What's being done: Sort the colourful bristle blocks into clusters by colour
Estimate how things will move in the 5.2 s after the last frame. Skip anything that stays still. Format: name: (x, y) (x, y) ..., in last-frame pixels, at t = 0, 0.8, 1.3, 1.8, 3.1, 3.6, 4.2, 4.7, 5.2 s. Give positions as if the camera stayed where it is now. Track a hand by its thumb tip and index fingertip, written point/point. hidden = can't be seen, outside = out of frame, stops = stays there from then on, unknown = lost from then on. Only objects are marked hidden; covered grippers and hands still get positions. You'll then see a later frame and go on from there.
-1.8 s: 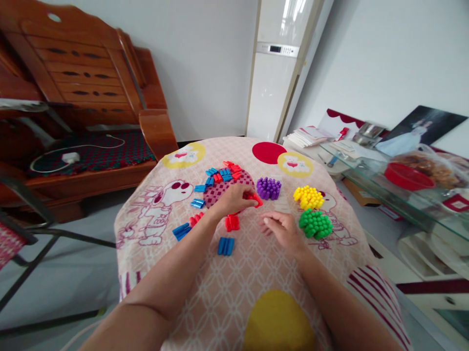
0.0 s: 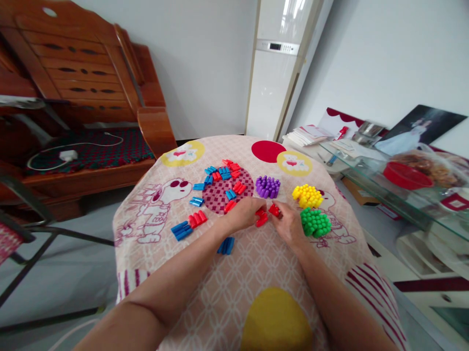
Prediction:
red bristle block: (239, 187) (239, 187) (241, 187) (253, 202) (263, 212) hidden hidden hidden hidden
red bristle block: (198, 218) (198, 218) (198, 218) (198, 218) (198, 218) (198, 218) (233, 198) (267, 211) hidden
left hand: (257, 215)/(263, 215) (262, 210)/(270, 204) (241, 191)/(242, 180) (248, 202)/(258, 201) (258, 216)/(260, 213) (214, 207)/(216, 205) (235, 203)/(236, 202) (266, 201)/(268, 203) (243, 171)/(243, 165)
right hand: (272, 213)/(271, 201) (277, 219)/(271, 197) (281, 217)/(273, 198) stops

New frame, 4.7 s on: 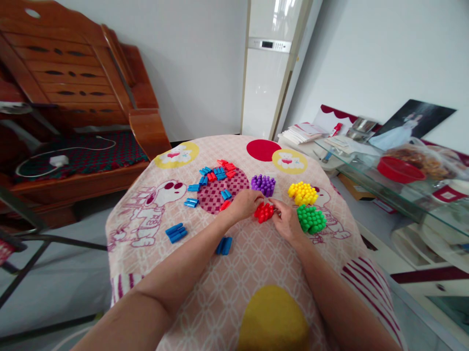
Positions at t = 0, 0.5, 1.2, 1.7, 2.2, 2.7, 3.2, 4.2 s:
red bristle block: (228, 167) (234, 168) (232, 184) (228, 198) (240, 201) (247, 211) (252, 211) hidden
left hand: (261, 200)/(264, 201) (238, 170)/(237, 164) (235, 191)/(236, 186) (227, 192)/(231, 183) (243, 209)/(245, 201) (246, 220)/(247, 215) (248, 216)/(249, 205) (242, 197)/(240, 196)

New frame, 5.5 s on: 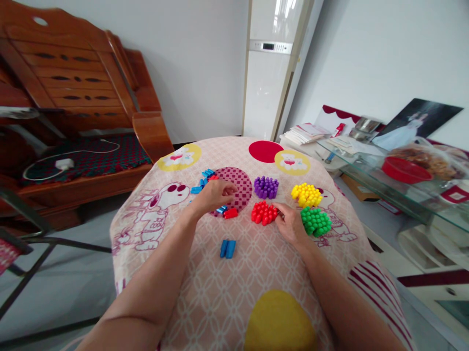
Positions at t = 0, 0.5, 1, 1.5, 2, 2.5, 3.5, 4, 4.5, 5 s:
red bristle block: (231, 213) (245, 201) (256, 209) (258, 206) hidden hidden hidden hidden hidden hidden
red bristle block: (213, 177) (213, 177) (213, 177) (213, 177) (213, 177) (213, 177) (214, 184) (234, 189) (275, 220) hidden
left hand: (235, 198)/(239, 195) (246, 208)/(251, 202) (256, 214)/(260, 210) (256, 208)/(260, 207) (253, 218)/(256, 217) (254, 219)/(254, 218) (217, 186)/(217, 183) (234, 185)/(233, 184) (275, 223)/(275, 222) (259, 206)/(257, 207)

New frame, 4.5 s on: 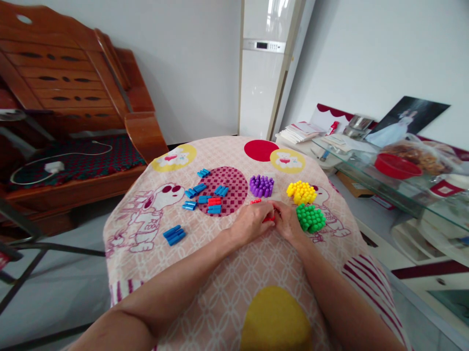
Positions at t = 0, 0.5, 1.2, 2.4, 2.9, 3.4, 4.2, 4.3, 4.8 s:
red bristle block: (215, 201) (215, 201) hidden (255, 217) hidden hidden hidden hidden hidden
blue bristle block: (221, 191) (221, 191) (221, 191) (221, 191) (221, 191) (221, 191) (214, 216) (215, 219) (209, 217)
blue bristle block: (214, 210) (214, 210) (214, 210) (214, 210) (214, 210) (214, 210) (210, 241) (211, 243) (269, 248)
left hand: (270, 221)/(270, 220) (254, 205)/(252, 205) (216, 201)/(217, 202) (256, 218)/(255, 212) (216, 179)/(202, 165) (221, 183)/(215, 177) (221, 219)/(220, 216) (222, 219)/(222, 216) (264, 240)/(264, 238)
right hand: (274, 211)/(263, 205) (276, 213)/(264, 202) (276, 212)/(265, 202) (276, 213)/(264, 202) (276, 213)/(265, 202) (277, 213)/(266, 202) (283, 230)/(275, 220) (283, 230)/(275, 221) (272, 240)/(268, 237)

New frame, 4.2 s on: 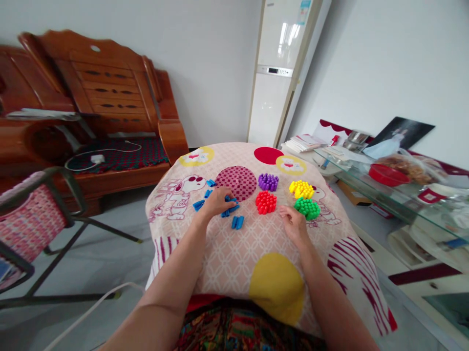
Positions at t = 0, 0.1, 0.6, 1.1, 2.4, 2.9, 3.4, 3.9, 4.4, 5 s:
blue bristle block: (237, 222) (237, 222) (237, 222) (237, 222) (263, 226) (265, 223) (266, 225) (266, 225) hidden hidden
blue bristle block: hidden hidden (219, 202) (219, 202) (219, 202) (219, 202) (221, 200) (239, 203) (265, 225) (279, 230)
blue bristle block: (230, 210) (232, 209) (272, 215) (274, 223) (275, 225) (275, 225) (275, 225) (275, 225) hidden hidden
left hand: (235, 203)/(234, 201) (236, 203)/(236, 200) (268, 219)/(268, 218) (236, 204)/(240, 204) (260, 229)/(264, 223) (266, 229)/(268, 218) (221, 200)/(224, 194) (238, 205)/(241, 198) (263, 228)/(264, 226) (279, 231)/(279, 230)
right hand: (284, 215)/(278, 208) (284, 215)/(278, 208) (275, 219)/(272, 219) (273, 226)/(275, 226) (283, 211)/(281, 220) (283, 212)/(282, 221) (282, 212)/(283, 222) stops

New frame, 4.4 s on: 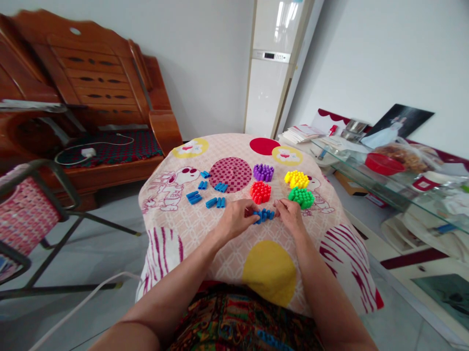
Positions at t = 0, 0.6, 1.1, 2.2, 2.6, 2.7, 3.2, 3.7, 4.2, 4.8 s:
blue bristle block: (194, 197) (194, 197) (194, 197) (194, 197) (194, 197) (194, 197) (194, 197) (194, 197) (194, 197) (209, 198)
blue bristle block: (258, 214) (273, 219) (268, 220) hidden hidden hidden hidden hidden hidden hidden
blue bristle block: (211, 203) (211, 203) (211, 203) (255, 217) (257, 218) (257, 218) hidden hidden hidden hidden
blue bristle block: (221, 187) (221, 187) (221, 187) (221, 187) (221, 187) (221, 187) (222, 189) (255, 210) hidden hidden
left hand: (256, 217)/(257, 215) (272, 220)/(273, 219) (255, 204)/(255, 201) (250, 218)/(255, 214) (247, 211)/(251, 208) (238, 199)/(241, 195) (220, 192)/(223, 185) (250, 209)/(251, 208) (263, 226)/(266, 227) (211, 189)/(212, 186)

